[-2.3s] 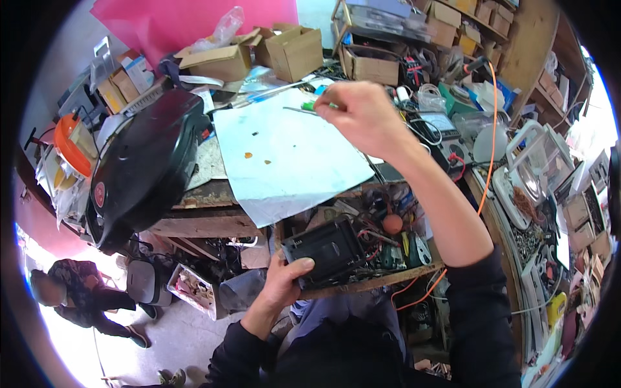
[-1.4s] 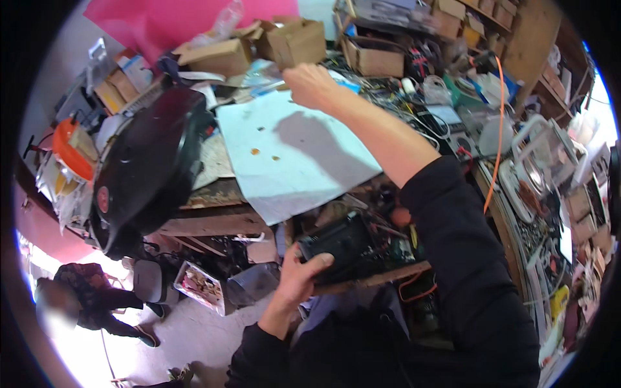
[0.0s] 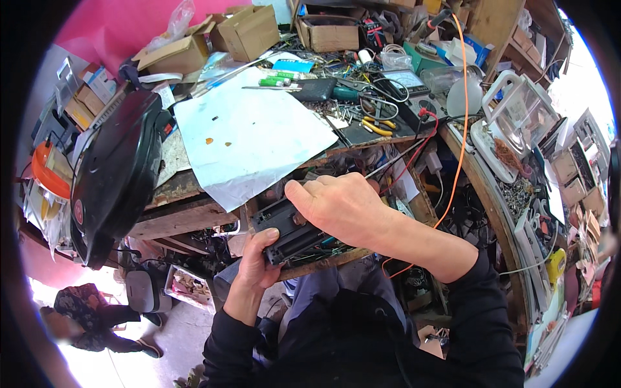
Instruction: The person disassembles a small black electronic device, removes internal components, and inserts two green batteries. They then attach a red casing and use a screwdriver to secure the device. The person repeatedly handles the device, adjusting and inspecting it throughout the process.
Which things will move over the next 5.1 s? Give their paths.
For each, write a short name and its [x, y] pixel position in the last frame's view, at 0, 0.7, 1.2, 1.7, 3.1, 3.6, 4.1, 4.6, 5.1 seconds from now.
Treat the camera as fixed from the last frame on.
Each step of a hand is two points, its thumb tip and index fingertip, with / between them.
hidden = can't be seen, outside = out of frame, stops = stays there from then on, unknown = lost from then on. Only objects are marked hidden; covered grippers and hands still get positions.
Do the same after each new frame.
small black electronic device: [286, 233] [293, 224] stops
long screwdriver with amber and red handle: [380, 168] [347, 165] [465, 122] [339, 111] [297, 114] stops
black tweezers: [337, 131] [337, 131] [337, 131] hidden [342, 106] [361, 143] [337, 200] [340, 200] [342, 188]
right hand: [303, 211]/[305, 193] [329, 164]/[337, 157] [441, 118]/[415, 106] [342, 115]/[328, 108] [344, 114]/[344, 104] [347, 153]/[343, 145] [325, 200]/[322, 192] [326, 199]/[323, 190] [328, 195]/[328, 186]

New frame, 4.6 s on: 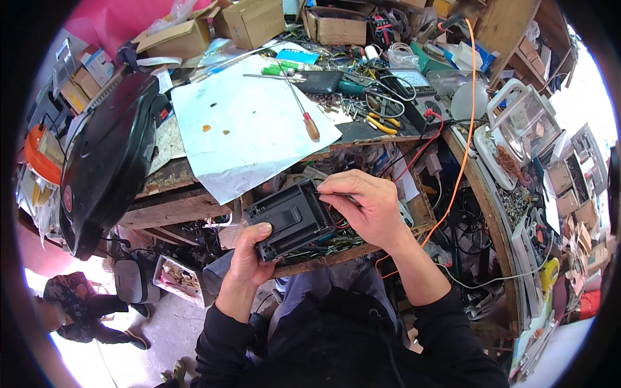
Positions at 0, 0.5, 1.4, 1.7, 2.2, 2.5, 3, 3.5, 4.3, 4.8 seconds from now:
black tweezers: [342, 197] [344, 184] [342, 200] [326, 197] hidden hidden hidden [332, 197] [345, 112] [305, 107]
right hand: [328, 196]/[326, 186] [330, 191]/[330, 182] [331, 208]/[329, 199] [332, 203]/[329, 193] [340, 231]/[334, 216] [341, 225]/[329, 213] [342, 219]/[332, 213] [333, 203]/[324, 199] [344, 116]/[347, 110] [311, 125]/[314, 121]

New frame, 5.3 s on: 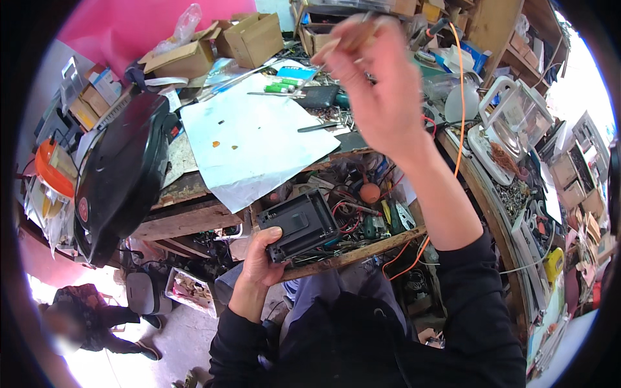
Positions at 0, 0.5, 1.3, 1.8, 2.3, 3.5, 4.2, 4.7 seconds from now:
small black electronic device: [298, 225] [298, 228] [297, 229] [297, 238] [299, 227] stops
long screwdriver with amber and red handle: [328, 60] [346, 125] [327, 134] [275, 180] [317, 132] [327, 131] [344, 130] [341, 127]
left hand: [277, 223]/[293, 215] [277, 225]/[292, 217] [276, 228]/[291, 218] [275, 228]/[290, 221] [272, 229]/[291, 220] [279, 236]/[293, 220] [285, 236]/[299, 220] [277, 237]/[294, 219]
right hand: [331, 59]/[335, 29] [342, 105]/[358, 4] [320, 127]/[325, 47] [288, 199]/[253, 147] [305, 150]/[291, 86] [305, 130]/[283, 83] [321, 130]/[299, 72] [324, 126]/[305, 70]

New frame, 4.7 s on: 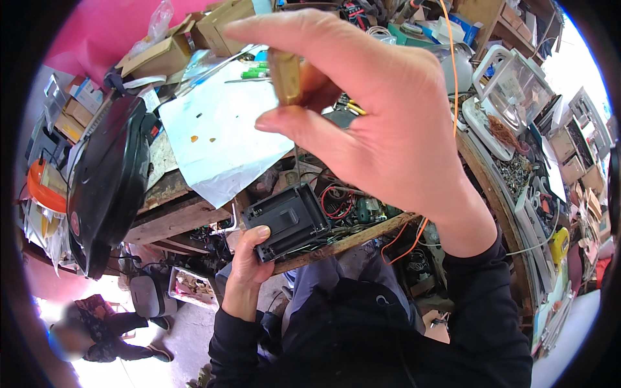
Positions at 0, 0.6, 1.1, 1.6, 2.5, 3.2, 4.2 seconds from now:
long screwdriver with amber and red handle: [291, 105] [288, 109] [304, 110] [286, 112] [408, 148] [384, 177] [325, 48]
right hand: [282, 106]/[240, 42] [281, 113]/[248, 59] [284, 119]/[269, 59] [272, 121]/[248, 68] [330, 188]/[337, 185] [330, 201]/[336, 198] [331, 101]/[329, 100]

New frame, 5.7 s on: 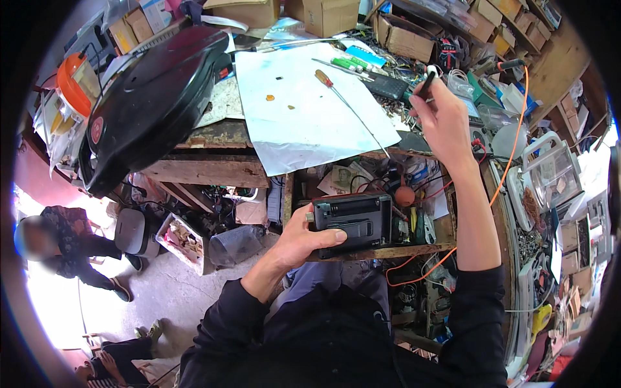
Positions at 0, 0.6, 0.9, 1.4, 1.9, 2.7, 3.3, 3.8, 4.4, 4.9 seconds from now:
small black electronic device: [351, 223] [332, 219] [332, 219] [331, 219] [334, 222] [345, 227] [344, 221] [341, 220] stops
black tweezers: [425, 87] [410, 232] [394, 234] [395, 233] [394, 235] [367, 181] [356, 179] [357, 180] [354, 180] [349, 184]
left hand: [344, 235]/[347, 206] [313, 224]/[329, 202] [316, 227]/[329, 202] [314, 224]/[328, 203] [316, 226]/[330, 204] [352, 239]/[347, 214] [356, 236]/[346, 217] [357, 230]/[350, 219] [351, 224]/[353, 215] [349, 224]/[351, 216]
right hand: [416, 102]/[421, 99] [392, 239]/[394, 228] [383, 246]/[382, 233] [382, 245]/[381, 233] [382, 244]/[383, 234] [355, 192]/[357, 190] [347, 189]/[351, 189] [344, 193]/[352, 188] [339, 190]/[347, 184] [338, 192]/[343, 187]

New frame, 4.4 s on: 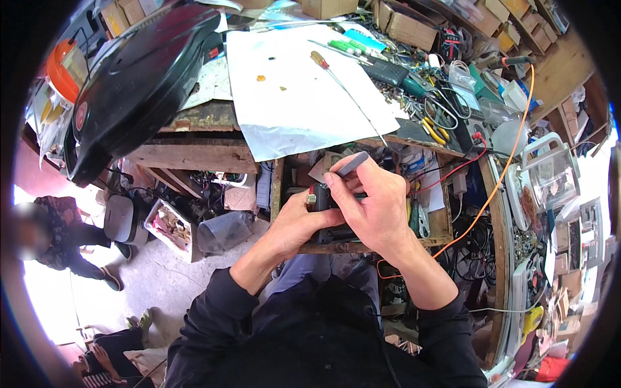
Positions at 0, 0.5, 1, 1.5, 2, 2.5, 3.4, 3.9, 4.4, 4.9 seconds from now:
small black electronic device: [330, 206] [330, 209] [331, 219] [338, 220] [343, 220] [348, 213] [342, 208] [345, 211] [346, 211] [325, 221]
long screwdriver with amber and red handle: [347, 95] [347, 95] [347, 95] [347, 95] [347, 95] [347, 95] [333, 55] [444, 93] [438, 121] [389, 129]
black tweezers: [348, 168] [343, 172] [343, 173] [349, 169] [351, 164] [400, 108] [377, 99] [365, 94] stops
left hand: [344, 215]/[346, 205] [342, 214]/[344, 206] [344, 215]/[345, 202] [345, 216]/[338, 211] [346, 216]/[342, 209] [344, 221]/[346, 203] [339, 212]/[339, 196] [339, 217]/[341, 198] [340, 218]/[340, 200] [335, 215]/[333, 198]
right hand: [332, 179]/[341, 172] [331, 181]/[337, 175] [329, 187]/[331, 181] [336, 182]/[331, 183] [336, 175]/[331, 182] [388, 112]/[396, 120] [342, 71]/[343, 71] [403, 102]/[413, 85] [389, 135]/[405, 108] [349, 163]/[347, 143]

